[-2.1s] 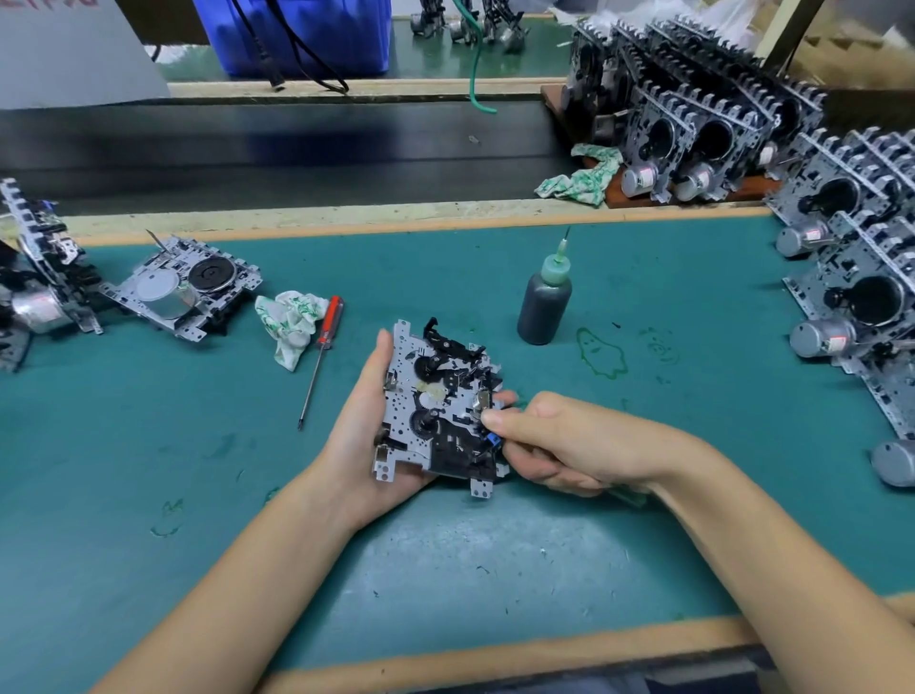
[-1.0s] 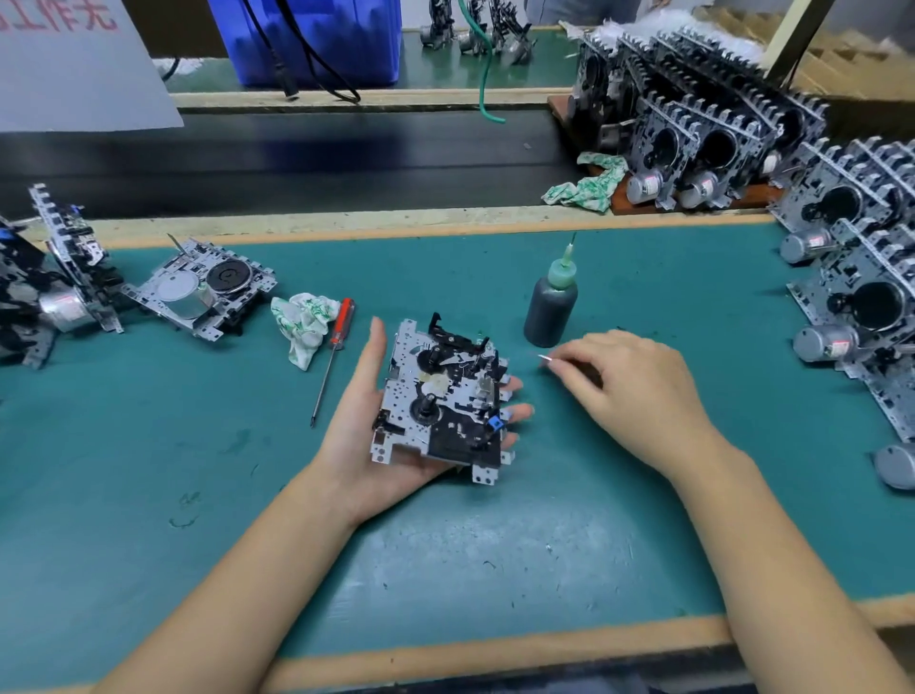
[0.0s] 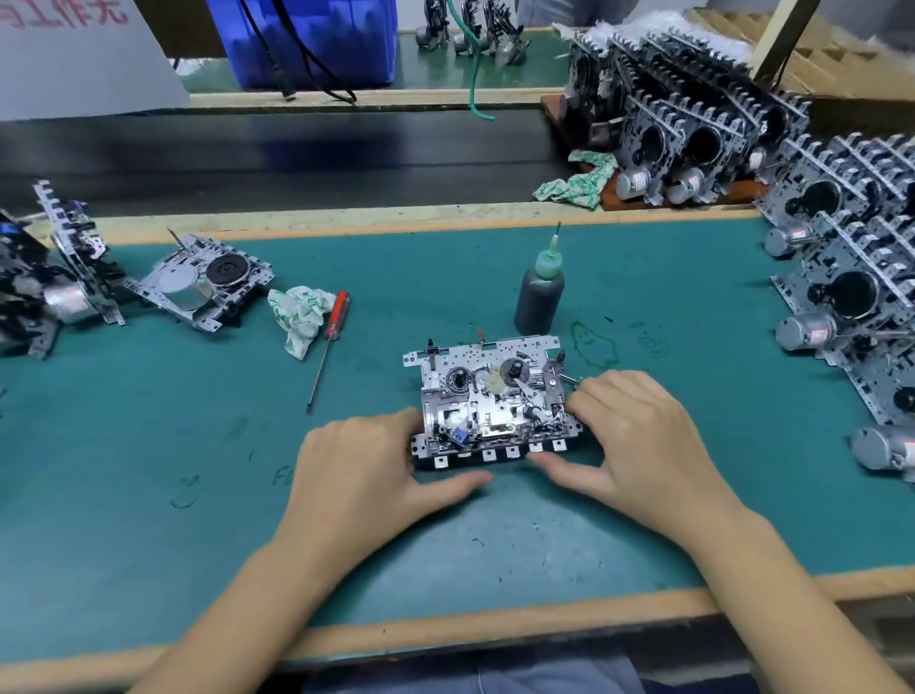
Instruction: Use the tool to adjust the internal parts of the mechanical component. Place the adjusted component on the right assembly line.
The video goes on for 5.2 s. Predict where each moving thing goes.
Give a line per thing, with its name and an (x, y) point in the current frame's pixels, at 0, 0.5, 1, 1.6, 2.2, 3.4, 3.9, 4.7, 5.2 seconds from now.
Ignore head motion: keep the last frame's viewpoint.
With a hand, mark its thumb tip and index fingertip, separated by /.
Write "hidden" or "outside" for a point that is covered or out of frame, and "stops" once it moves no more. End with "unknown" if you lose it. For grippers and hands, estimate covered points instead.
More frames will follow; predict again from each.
metal cassette mechanism with motor: (492, 402) (489, 404) (491, 401) (489, 410) (490, 409) (489, 407) (494, 413) (460, 439) (479, 435)
left hand: (492, 481)/(403, 469) (486, 463)/(403, 470) (492, 483)/(401, 460) (466, 466)/(388, 478) (465, 457)/(394, 473) (493, 489)/(393, 470) (494, 507)/(403, 488) (402, 382)/(343, 476) (491, 400)/(490, 387)
right hand: (532, 442)/(583, 430) (520, 456)/(581, 441) (526, 439)/(586, 437) (521, 449)/(587, 442) (519, 464)/(593, 453) (517, 456)/(587, 457) (515, 456)/(592, 449) (515, 397)/(575, 474) (520, 408)/(567, 441)

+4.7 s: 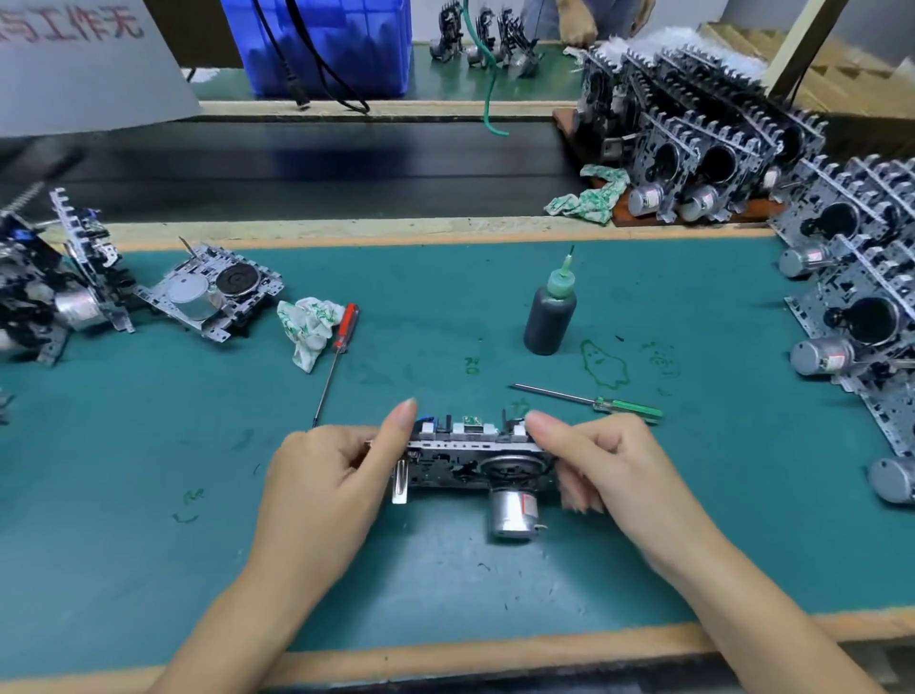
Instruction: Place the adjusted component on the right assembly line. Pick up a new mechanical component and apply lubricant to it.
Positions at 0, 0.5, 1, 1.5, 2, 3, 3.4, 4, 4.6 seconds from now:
metal cassette mechanism with motor: (469, 464) (488, 463) (495, 462) (501, 461) (498, 465) (497, 466) (496, 471) (497, 467) (469, 466)
left hand: (412, 405)/(348, 497) (503, 427)/(501, 411) (517, 442)/(518, 441) (517, 442)/(511, 447) (515, 438)/(515, 442) (515, 443)/(512, 445) (509, 449)/(510, 452) (514, 440)/(514, 443) (448, 449)/(456, 438)
right hand: (527, 424)/(585, 502) (532, 435)/(578, 467) (494, 488)/(503, 440) (493, 489)/(513, 441) (531, 496)/(546, 456) (498, 490)/(501, 435) (496, 498)/(497, 450) (541, 492)/(553, 471) (482, 444)/(530, 439)

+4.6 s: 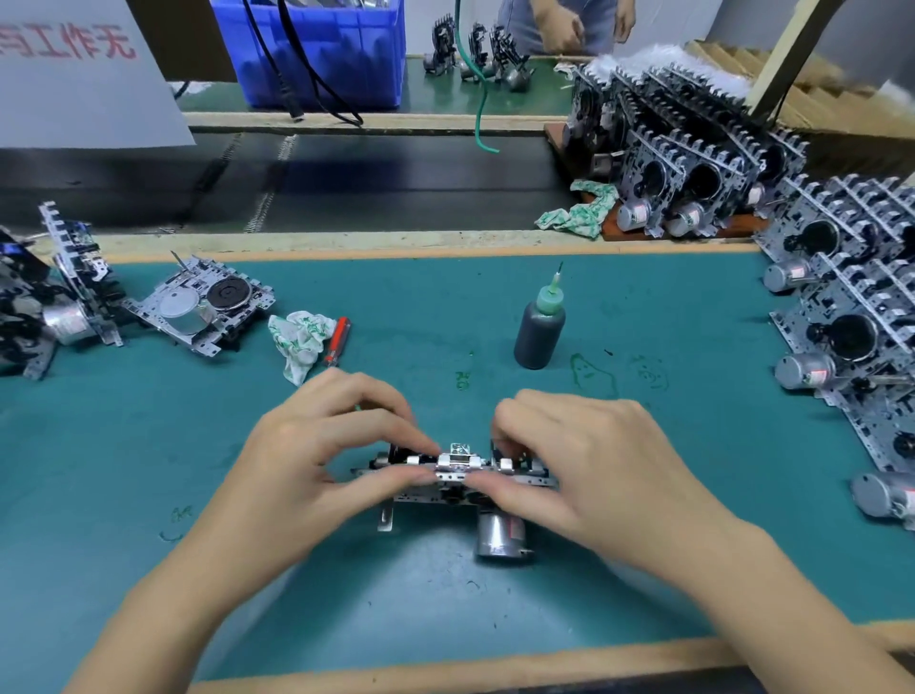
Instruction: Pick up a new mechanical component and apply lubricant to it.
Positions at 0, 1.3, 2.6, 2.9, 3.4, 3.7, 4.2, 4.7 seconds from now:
metal cassette mechanism with motor: (457, 484) (784, 259) hidden hidden (760, 272) stops
metal cassette mechanism with motor: (202, 303) (202, 303) (250, 308) (267, 298) (478, 401) (524, 462) (516, 463) (498, 471)
left hand: (436, 468)/(444, 457) (745, 245)/(749, 230) (209, 323)/(161, 285) (233, 308)/(194, 300) (426, 458)/(438, 404) (459, 475)/(497, 436) (486, 554)/(460, 368) (478, 559)/(477, 385)
right hand: (470, 462)/(518, 457) (781, 210)/(805, 234) (269, 285)/(269, 281) (273, 267)/(271, 278) (503, 457)/(506, 451) (533, 523)/(530, 567) (595, 426)/(611, 507) (565, 448)/(625, 509)

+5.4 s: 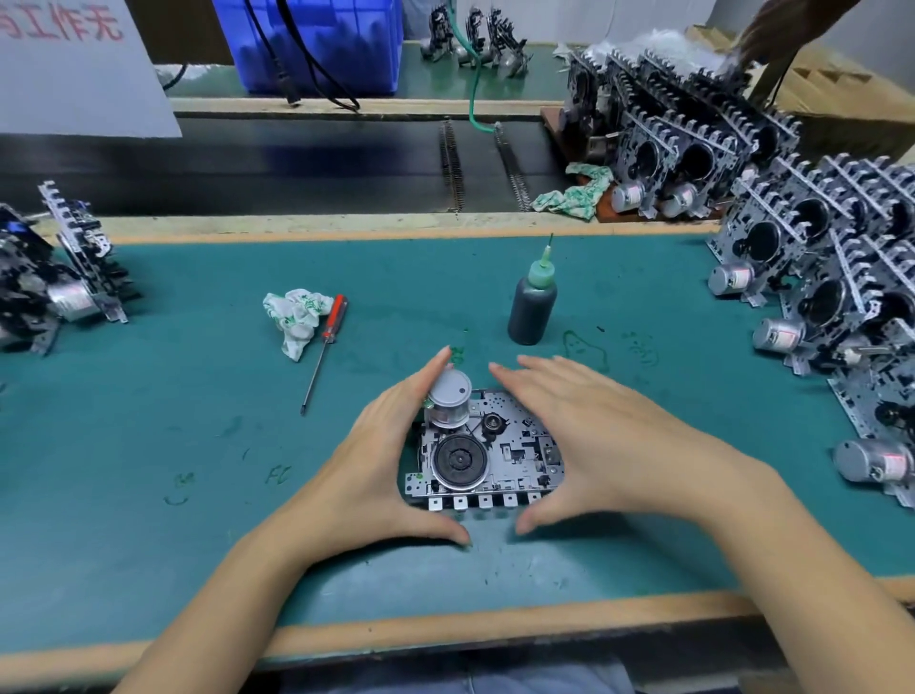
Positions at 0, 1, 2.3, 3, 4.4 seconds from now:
metal cassette mechanism with motor: (486, 445) (425, 368) (436, 378) (438, 378) (449, 375)
green-handled screwdriver: hidden (546, 379) (567, 446) (579, 443) hidden
left hand: (478, 544)/(462, 355) (372, 294)/(479, 323) (391, 303)/(483, 346) (405, 317)/(480, 350) (384, 298)/(493, 343)
right hand: (506, 532)/(483, 353) (519, 349)/(549, 371) (481, 384)/(501, 440) (472, 377)/(533, 421) (520, 322)/(491, 365)

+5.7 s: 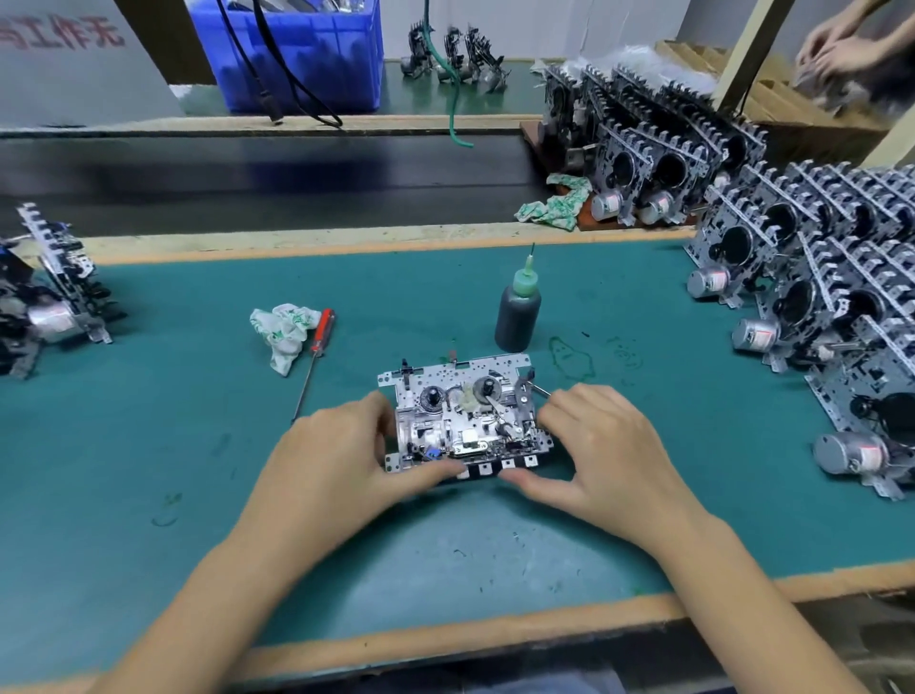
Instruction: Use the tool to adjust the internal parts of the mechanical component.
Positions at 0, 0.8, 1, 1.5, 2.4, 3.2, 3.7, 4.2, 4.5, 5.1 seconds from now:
metal cassette mechanism with motor: (465, 416) (465, 420) (466, 418) (469, 418) (470, 423) (471, 428) (460, 412) (448, 399) stops
lubricant bottle with green nozzle: (518, 312) (518, 312) (518, 312) (518, 312) (518, 312) (518, 312) (518, 312) (523, 300) (582, 307) (577, 389)
left hand: (467, 471)/(378, 458) (448, 488)/(373, 481) (445, 471)/(372, 480) (464, 492)/(376, 476) (441, 470)/(366, 483) (474, 512)/(378, 496) (459, 477)/(372, 471) (452, 465)/(370, 465) (452, 463)/(380, 456) (454, 462)/(381, 452)
right hand: (500, 460)/(556, 445) (494, 460)/(554, 449) (493, 476)/(557, 452) (497, 463)/(559, 459) (496, 486)/(563, 463) (494, 475)/(563, 463) (509, 420)/(553, 439) (499, 314)/(526, 304) (570, 306)/(584, 280) (558, 363)/(570, 371)

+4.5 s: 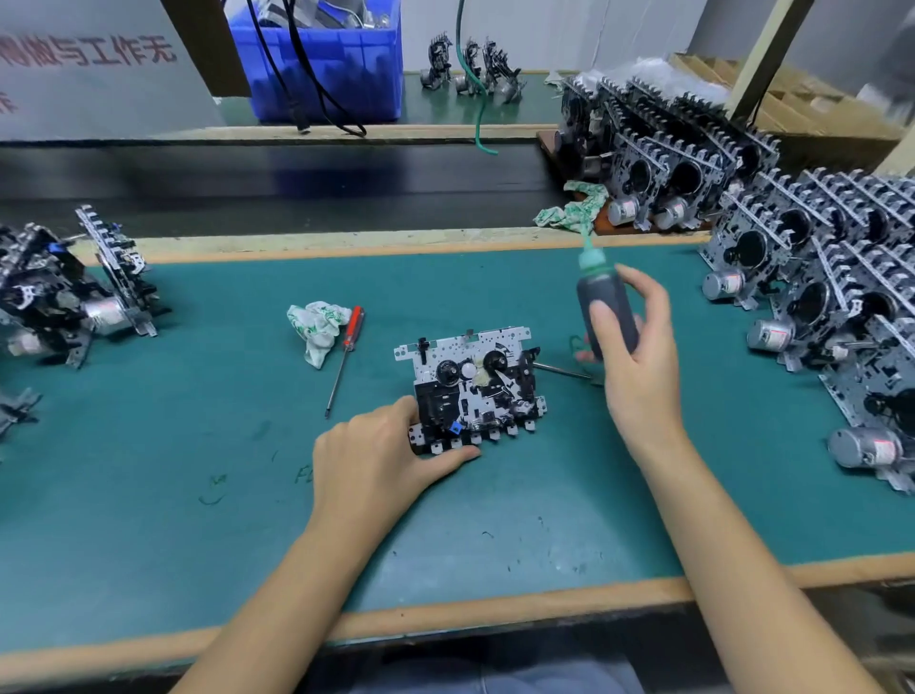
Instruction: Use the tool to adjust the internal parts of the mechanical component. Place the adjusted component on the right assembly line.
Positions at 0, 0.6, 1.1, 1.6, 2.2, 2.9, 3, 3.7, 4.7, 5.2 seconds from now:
metal cassette mechanism with motor: (473, 389) (470, 389) (468, 387) (470, 387) (466, 386) (378, 368) (395, 367) (502, 410) (467, 439) (466, 406)
lubricant bottle with green nozzle: (605, 303) (605, 379) (587, 383) (586, 379) (615, 322) (578, 299) stops
left hand: (480, 450)/(410, 445) (483, 449)/(411, 441) (478, 448)/(418, 438) (481, 445)/(416, 437) (474, 434)/(399, 447) (395, 399)/(313, 363) (431, 409)/(352, 358) (489, 487)/(478, 335) (451, 405)/(439, 427) (438, 391)/(404, 370)
right hand: (593, 302)/(607, 278) (585, 353)/(596, 362) (559, 362)/(574, 369) (561, 357)/(577, 371) (593, 316)/(637, 299) (568, 342)/(563, 359) (547, 354)/(541, 377) (547, 347)/(545, 381) (475, 344)/(474, 329) (466, 392)/(459, 347)

